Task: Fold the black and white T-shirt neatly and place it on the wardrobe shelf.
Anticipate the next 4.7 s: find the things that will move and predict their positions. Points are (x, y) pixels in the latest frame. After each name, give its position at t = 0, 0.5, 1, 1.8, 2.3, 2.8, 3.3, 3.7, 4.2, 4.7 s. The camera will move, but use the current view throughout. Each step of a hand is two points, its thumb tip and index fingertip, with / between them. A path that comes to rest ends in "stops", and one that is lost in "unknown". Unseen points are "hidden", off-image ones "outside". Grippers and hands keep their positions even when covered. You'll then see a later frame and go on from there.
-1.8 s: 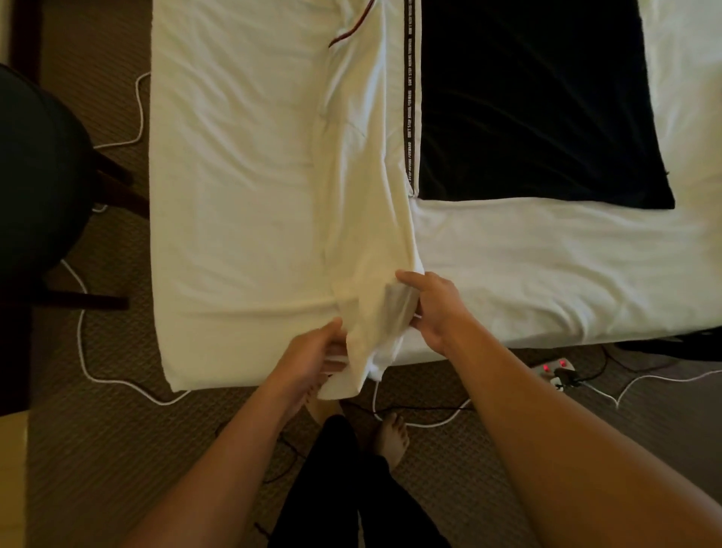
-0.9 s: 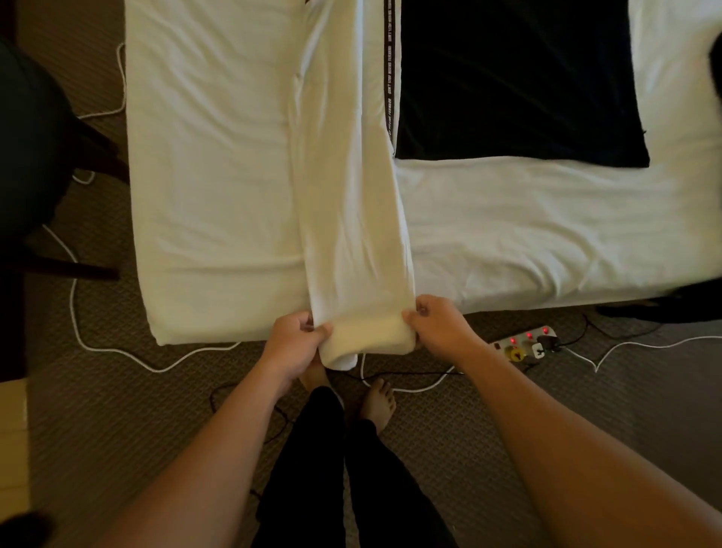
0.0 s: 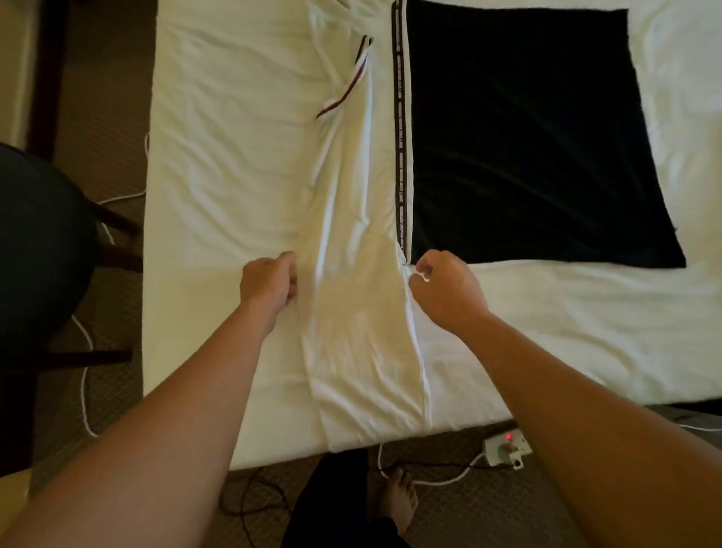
black and white long-sleeved T-shirt: (451, 130) (422, 90) (374, 92) (374, 75) (416, 110) (447, 117) (479, 108) (492, 83) (486, 67) (476, 58)
left hand: (295, 257)/(295, 272) (302, 125)/(298, 132) (263, 147)/(270, 174) (289, 200)/(287, 223) (301, 279)/(297, 287) (413, 266)/(399, 242) (386, 278)/(407, 260) (398, 227)/(414, 225) (426, 125)/(430, 135) (420, 99)/(420, 110)
right hand: (417, 273)/(419, 271) (380, 132)/(381, 133) (295, 47)/(277, 30) (299, 114)/(297, 100) (408, 260)/(411, 257) (538, 262)/(534, 240) (629, 260)/(616, 240) (634, 229)/(650, 229) (625, 154)/(625, 161) (614, 120)/(616, 123)

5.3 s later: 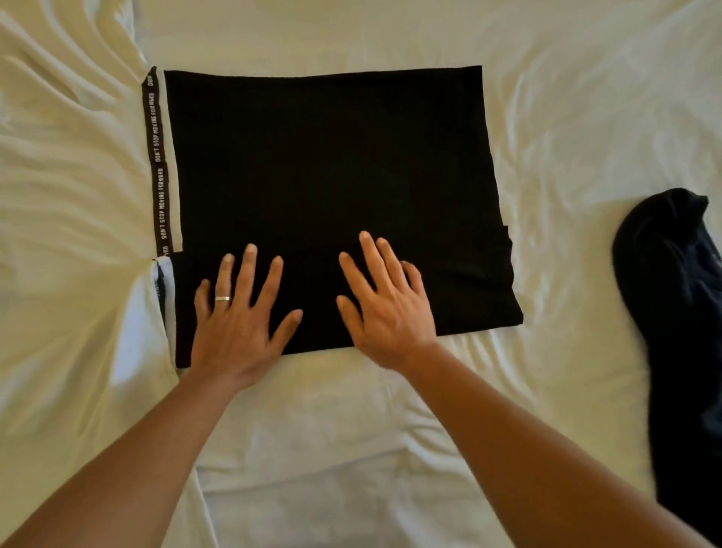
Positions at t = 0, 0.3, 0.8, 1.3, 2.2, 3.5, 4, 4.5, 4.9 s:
black and white long-sleeved T-shirt: (231, 215) (228, 221) (214, 236) (119, 258) (75, 254) (68, 211) (158, 245) (153, 301) (141, 232)
left hand: (294, 312)/(273, 264) (299, 309)/(275, 259) (119, 442)/(85, 449) outside outside outside (47, 327)/(7, 288) (43, 324)/outside (65, 331)/(50, 288)
right hand: (344, 296)/(348, 256) (436, 292)/(455, 247) (275, 347)/(268, 289) (165, 349)/(176, 353) outside outside (33, 134)/(45, 131) (93, 201)/(109, 213) (150, 252)/(158, 266)

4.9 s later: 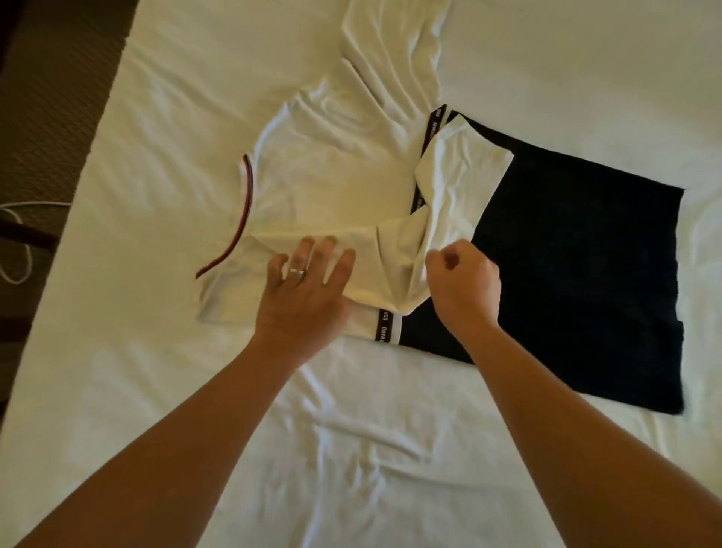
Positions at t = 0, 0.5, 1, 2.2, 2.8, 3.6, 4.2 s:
black and white long-sleeved T-shirt: (446, 232) (437, 240) (454, 242) (470, 237) (464, 239) (446, 242) (474, 211)
left hand: (330, 286)/(338, 247) (385, 314)/(377, 286) (389, 316)/(384, 283) (427, 329)/(424, 300) (428, 344)/(436, 317) (438, 358)/(433, 315) (311, 258)/(293, 264)
right hand: (436, 248)/(437, 261) (470, 184)/(496, 178) (602, 273)/(599, 276) (655, 343)/(646, 355) (661, 364)/(651, 375) (581, 336)/(607, 312) (412, 227)/(415, 234)

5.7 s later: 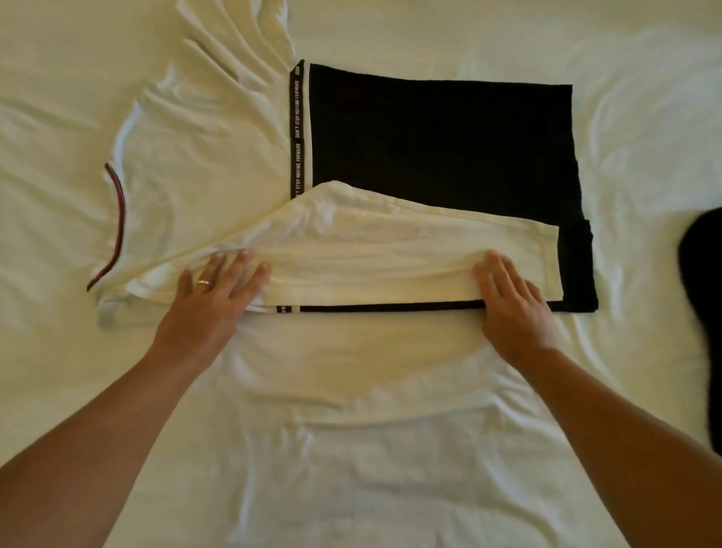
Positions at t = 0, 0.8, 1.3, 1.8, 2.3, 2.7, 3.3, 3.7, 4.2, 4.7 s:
black and white long-sleeved T-shirt: (344, 198) (354, 351) (360, 373) (335, 387) (341, 388) (352, 369) (372, 353) (371, 353) (366, 396) (358, 406)
left hand: (207, 317)/(256, 267) (186, 536)/(254, 468) outside/(108, 536) (118, 522)/(112, 533) (173, 539)/(163, 525) (277, 357)/(265, 349) (323, 266)/(330, 219) (333, 257)/(316, 215) (293, 340)/(293, 339) (299, 388)/(294, 396)
right hand: (502, 309)/(487, 269) (557, 480)/(533, 418) (343, 514)/(334, 482) (249, 538)/(220, 495) (301, 490)/(293, 475) (467, 326)/(463, 309) (499, 245)/(499, 205) (504, 241)/(515, 213) (571, 341)/(567, 316) (599, 368)/(589, 352)

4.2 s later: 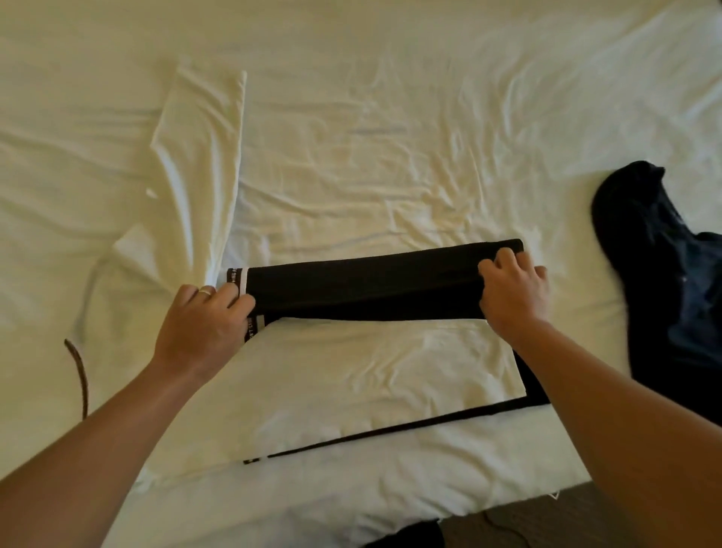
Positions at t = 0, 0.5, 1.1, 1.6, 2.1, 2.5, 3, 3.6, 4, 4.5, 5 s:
black and white long-sleeved T-shirt: (305, 356) (299, 366) (300, 366) (303, 363) (331, 360) (292, 368) (258, 380) (264, 373) (276, 376) (270, 376) (265, 377)
left hand: (232, 310)/(234, 310) (241, 352)/(239, 361) (286, 291)/(277, 276) (293, 291)/(276, 271) (333, 328)/(310, 286) (162, 383)/(144, 352) (99, 423)/(101, 378) (99, 421)/(91, 372) (100, 429)/(98, 375) (104, 424)/(105, 373) (105, 426)/(107, 374)
right hand: (490, 294)/(487, 273) (519, 316)/(510, 303) (483, 268)/(481, 255) (482, 250)/(478, 240) (436, 304)/(451, 269) (240, 257)/(258, 252) (148, 325)/(159, 314) (130, 418)/(122, 423) (130, 485)/(155, 459) (132, 475)/(131, 475) (95, 459)/(118, 445)

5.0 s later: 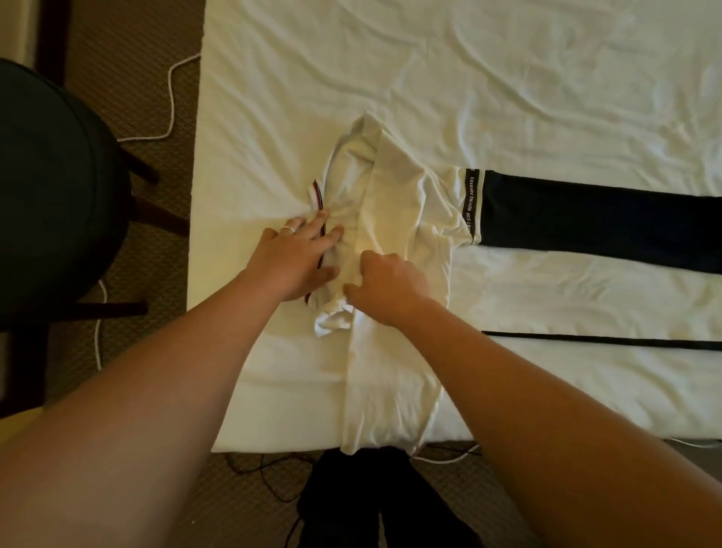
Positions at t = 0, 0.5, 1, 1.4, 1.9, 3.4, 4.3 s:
black and white long-sleeved T-shirt: (508, 254) (505, 252) (502, 251) (500, 259) (514, 251) (484, 268) (513, 256)
left hand: (338, 266)/(340, 222) (329, 220)/(331, 210) (330, 175)/(324, 187) (360, 142)/(342, 141) (377, 200)/(368, 156) (355, 156)/(342, 135) (392, 232)/(395, 194)
right hand: (349, 285)/(365, 280) (360, 263)/(379, 277) (358, 249)/(358, 256) (444, 174)/(448, 170) (421, 208)/(426, 186) (459, 163)/(465, 166) (470, 309)/(467, 311)

